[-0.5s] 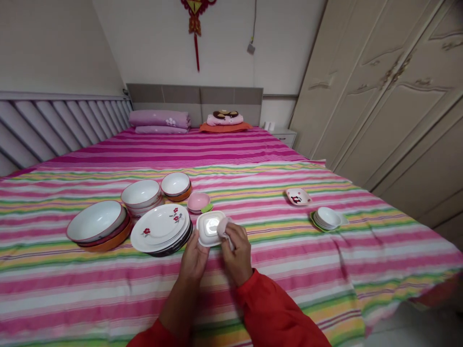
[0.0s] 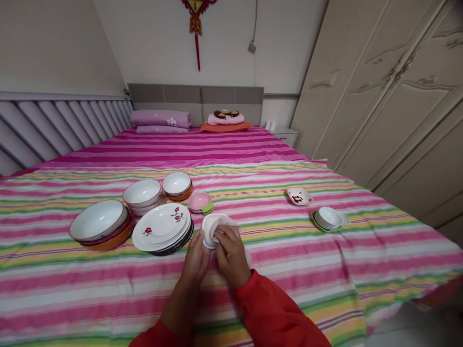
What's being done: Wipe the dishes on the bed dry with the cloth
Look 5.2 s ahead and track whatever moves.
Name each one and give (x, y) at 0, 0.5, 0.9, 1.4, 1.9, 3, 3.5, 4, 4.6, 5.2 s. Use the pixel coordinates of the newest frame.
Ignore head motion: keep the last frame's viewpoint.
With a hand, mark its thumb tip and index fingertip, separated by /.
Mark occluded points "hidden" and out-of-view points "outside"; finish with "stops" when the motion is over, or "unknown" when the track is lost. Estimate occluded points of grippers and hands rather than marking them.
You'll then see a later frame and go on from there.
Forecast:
white square dish with red pattern: (216, 229) (224, 228) (225, 237) (213, 229) (213, 227) (217, 227) (217, 230) (214, 230) (225, 240) (210, 229)
white cloth: (220, 227) (223, 225) (236, 245) (230, 242) (215, 247) (215, 233) (225, 228) (223, 236) (231, 237) (221, 236)
left hand: (206, 228)/(208, 228) (217, 234)/(219, 227) (219, 235)/(222, 230) (200, 227)/(204, 217) (203, 227)/(209, 220) (212, 233)/(212, 229) (206, 227)/(209, 221) (205, 227)/(209, 222) (221, 236)/(224, 231) (200, 227)/(204, 218)
right hand: (221, 244)/(210, 236) (222, 242)/(211, 234) (237, 223)/(231, 223) (231, 233)/(226, 234) (213, 255)/(201, 252) (215, 248)/(204, 249) (230, 238)/(221, 228) (229, 240)/(220, 237) (233, 226)/(228, 223) (223, 242)/(217, 230)

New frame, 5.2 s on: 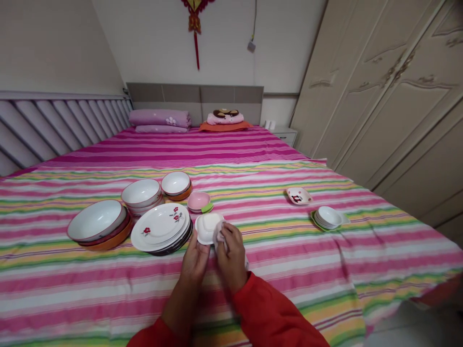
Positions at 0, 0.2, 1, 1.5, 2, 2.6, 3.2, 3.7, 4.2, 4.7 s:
white square dish with red pattern: (209, 228) (212, 228) (219, 225) (263, 202) (298, 190) (298, 193) stops
white cloth: (220, 236) (231, 258) (226, 260) stops
pink peach-shaped bowl with green leaf: (199, 200) (199, 200) (199, 200) (199, 200) (199, 200) (199, 200) (199, 200) (198, 201) (204, 200) (215, 228)
left hand: (198, 226)/(203, 218) (202, 227)/(210, 223) (204, 228)/(206, 217) (214, 232)/(219, 225) (217, 233)/(220, 226) (217, 232)/(220, 227) (215, 231)/(216, 229) (215, 231)/(214, 228) (204, 225)/(212, 222) (202, 227)/(217, 220)
right hand: (222, 241)/(216, 230) (209, 261)/(197, 254) (232, 229)/(228, 215) (271, 206)/(270, 211) (305, 192)/(304, 196) unknown

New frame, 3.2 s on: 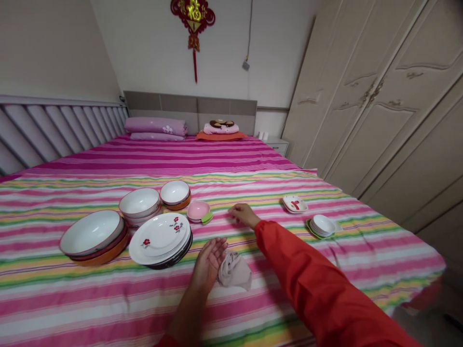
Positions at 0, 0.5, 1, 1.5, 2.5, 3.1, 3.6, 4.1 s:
white cloth: (234, 271) (234, 271) (234, 271) (234, 271) (230, 248) (212, 249) (213, 241) (209, 240)
pink peach-shaped bowl with green leaf: (198, 209) (198, 210) (205, 210) (217, 237) (210, 247) (213, 249) (212, 248) (209, 251)
left hand: (216, 241)/(217, 239) (217, 241)/(215, 238) (205, 236)/(213, 232) (203, 237)/(218, 230) (196, 243)/(209, 233) (198, 245)/(212, 236) (200, 241)/(212, 232) (201, 242)/(212, 234)
right hand: (230, 209)/(232, 213) (205, 213)/(210, 213) (213, 212)/(213, 213) (228, 239)/(234, 243) (232, 244)/(233, 234) (215, 259)/(208, 260) (216, 246)/(213, 245) (209, 248)/(203, 242)

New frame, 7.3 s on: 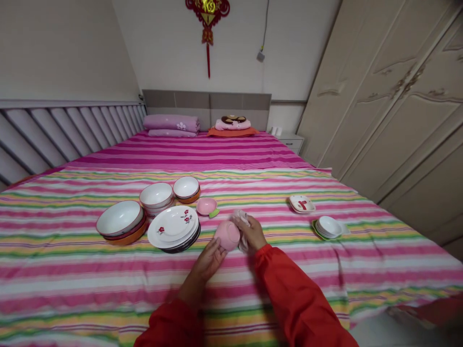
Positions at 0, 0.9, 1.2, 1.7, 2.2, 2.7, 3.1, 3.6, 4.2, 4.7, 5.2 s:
white cloth: (241, 227) (235, 245) (243, 236) (224, 244) (235, 242) (235, 237) (222, 242) (238, 235) (240, 251) (238, 251) (220, 249)
right hand: (237, 218)/(236, 218) (239, 256)/(232, 242) (240, 230)/(237, 230) (220, 234)/(221, 237) (236, 250)/(227, 239) (238, 241)/(230, 236) (224, 249)/(216, 244) (229, 219)/(227, 227) (241, 253)/(235, 241) (239, 260)/(230, 248) (223, 260)/(211, 245)

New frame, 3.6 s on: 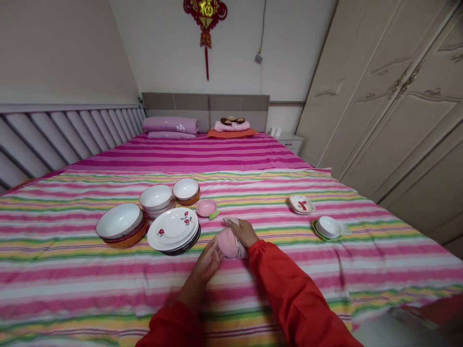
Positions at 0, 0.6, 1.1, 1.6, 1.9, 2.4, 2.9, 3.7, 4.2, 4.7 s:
white cloth: (237, 236) (239, 252) (237, 252) (220, 250) (242, 254) (215, 239) (235, 249) (229, 254) (241, 251) (243, 255)
pink peach-shaped bowl with green leaf: (228, 242) (224, 238) (225, 237) (228, 235) (225, 237) (225, 237) (225, 237) (221, 234) (225, 236) (227, 238)
left hand: (218, 237)/(219, 227) (212, 237)/(214, 227) (213, 235)/(214, 225) (215, 235)/(222, 230) (213, 234)/(219, 228) (225, 249)/(221, 232) (227, 248)/(224, 228) (222, 241)/(218, 225) (218, 238)/(215, 225) (216, 236)/(215, 223)
right hand: (228, 221)/(226, 228) (241, 254)/(234, 242) (239, 261)/(230, 249) (223, 261)/(211, 246) (247, 256)/(241, 240) (216, 244)/(211, 240) (234, 223)/(227, 221) (232, 244)/(224, 233) (237, 225)/(236, 223) (235, 227)/(234, 226)

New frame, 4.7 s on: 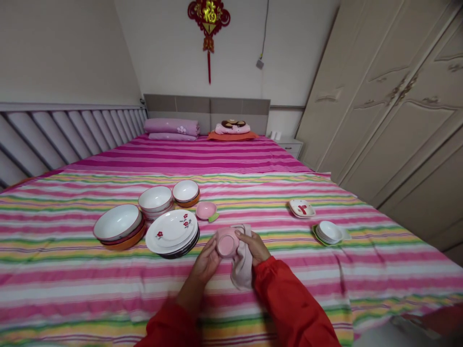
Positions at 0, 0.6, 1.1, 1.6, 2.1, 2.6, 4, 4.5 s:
white cloth: (243, 260) (224, 255) (229, 236) (225, 257) (224, 235) (227, 263) (226, 264) (233, 244)
left hand: (216, 240)/(215, 226) (213, 235)/(223, 229) (211, 233)/(225, 227) (210, 235)/(225, 235) (212, 235)/(223, 228) (216, 239)/(225, 233) (211, 237)/(225, 238) (213, 238)/(220, 230)
right hand: (235, 231)/(234, 229) (217, 247)/(217, 247) (229, 236)/(229, 231) (220, 251)/(213, 253) (225, 238)/(219, 241) (224, 256)/(215, 253) (223, 260)/(216, 265) (234, 241)/(227, 233)

